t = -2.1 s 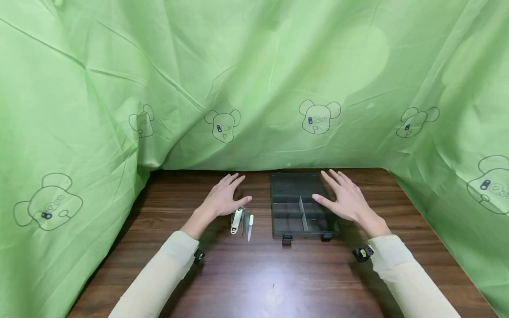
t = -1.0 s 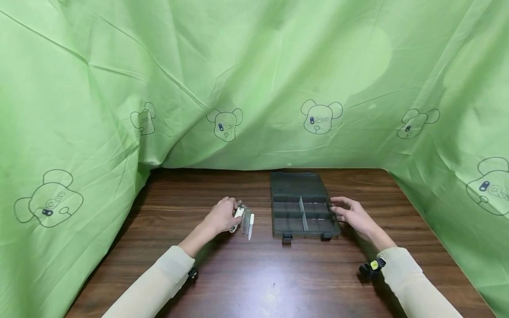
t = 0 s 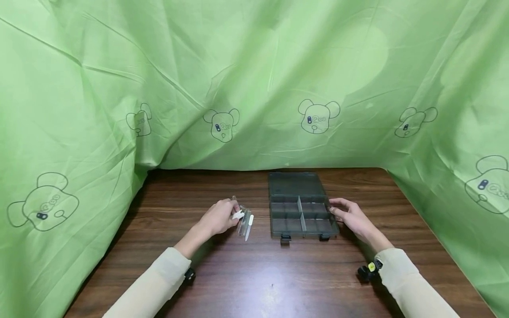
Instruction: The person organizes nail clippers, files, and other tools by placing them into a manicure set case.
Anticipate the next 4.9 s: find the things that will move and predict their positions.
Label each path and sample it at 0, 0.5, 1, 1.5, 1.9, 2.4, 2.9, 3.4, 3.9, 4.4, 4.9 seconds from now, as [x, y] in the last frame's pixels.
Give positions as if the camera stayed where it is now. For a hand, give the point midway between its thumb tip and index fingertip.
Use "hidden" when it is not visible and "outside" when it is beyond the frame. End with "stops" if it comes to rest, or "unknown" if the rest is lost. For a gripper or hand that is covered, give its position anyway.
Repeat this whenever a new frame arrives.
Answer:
large white nail clipper: [238, 215] [256, 210] [284, 213] [293, 220] [288, 225] stops
small white nail clipper: hidden [226, 204] [226, 204] [226, 204] [226, 204] [226, 204] [226, 204] [227, 204] [232, 202] [264, 205] [286, 216]
left hand: [236, 217] [257, 212] [286, 215] [296, 222] [285, 213] [246, 196] [226, 199] [225, 207] [232, 205] [262, 208] [285, 218]

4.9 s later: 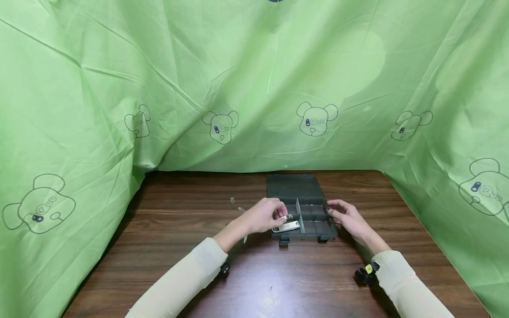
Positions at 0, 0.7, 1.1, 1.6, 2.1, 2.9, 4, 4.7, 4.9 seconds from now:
small white nail clipper: [285, 217] [282, 225] [278, 231] stops
small clear plastic cap: [240, 208] [240, 208] [240, 208] [240, 208] [242, 208] [242, 209] [264, 205] [278, 207] [279, 209]
left hand: [284, 220] [286, 223] [267, 211] [239, 201] [238, 209] [239, 209] [261, 204] [276, 206] [276, 206]

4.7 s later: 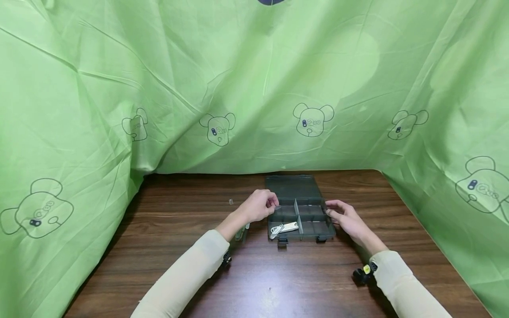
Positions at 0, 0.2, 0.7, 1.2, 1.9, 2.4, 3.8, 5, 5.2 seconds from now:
small clear plastic cap: [231, 201] [231, 201] [231, 201] [231, 201] [232, 202] [239, 205] [279, 206] [292, 211] [292, 211]
left hand: [274, 207] [274, 207] [252, 201] [233, 201] [230, 205] [237, 207] [277, 207] [253, 207] [245, 211]

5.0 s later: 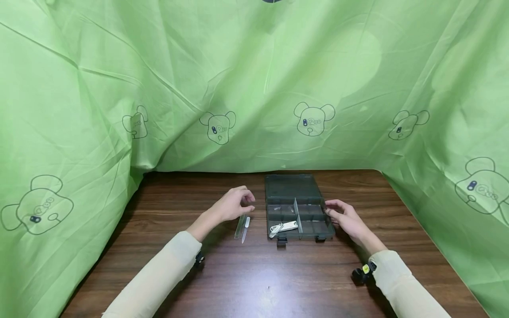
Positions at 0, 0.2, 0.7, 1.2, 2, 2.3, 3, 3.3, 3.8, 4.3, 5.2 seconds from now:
slim metal manicure tool: [237, 227] [237, 227] [237, 227] [240, 222] [243, 216] [246, 211] [263, 205] [282, 202] [309, 202] [317, 205] [310, 210]
left hand: [252, 206] [245, 209] [238, 220] [237, 222] [237, 220] [240, 216] [258, 209] [277, 206] [304, 205] [313, 208] [281, 202]

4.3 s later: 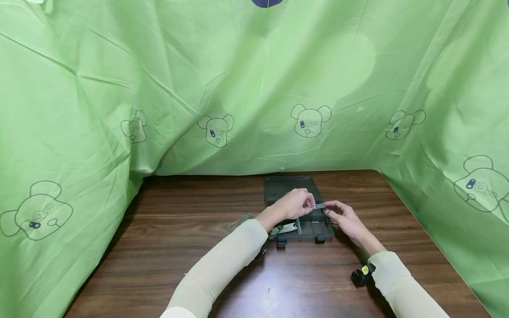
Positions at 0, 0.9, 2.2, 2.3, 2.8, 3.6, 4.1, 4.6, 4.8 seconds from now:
flat metal manicure tool: hidden hidden [242, 222] [242, 223] [255, 208] [301, 198] [316, 205] [314, 211] [310, 212]
left hand: [313, 209] [279, 203] [239, 220] [239, 219] [250, 211] [296, 201] [313, 205] [311, 207] [304, 205]

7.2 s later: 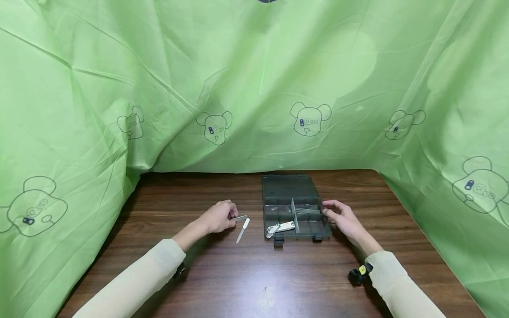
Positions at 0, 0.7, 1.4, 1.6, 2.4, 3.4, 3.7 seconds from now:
slim metal manicure tool: [239, 217] [245, 213] [279, 199] [288, 197] [315, 202] [307, 210] [307, 210]
left hand: [233, 221] [239, 214] [274, 200] [282, 199] [309, 203] [285, 200] [262, 200]

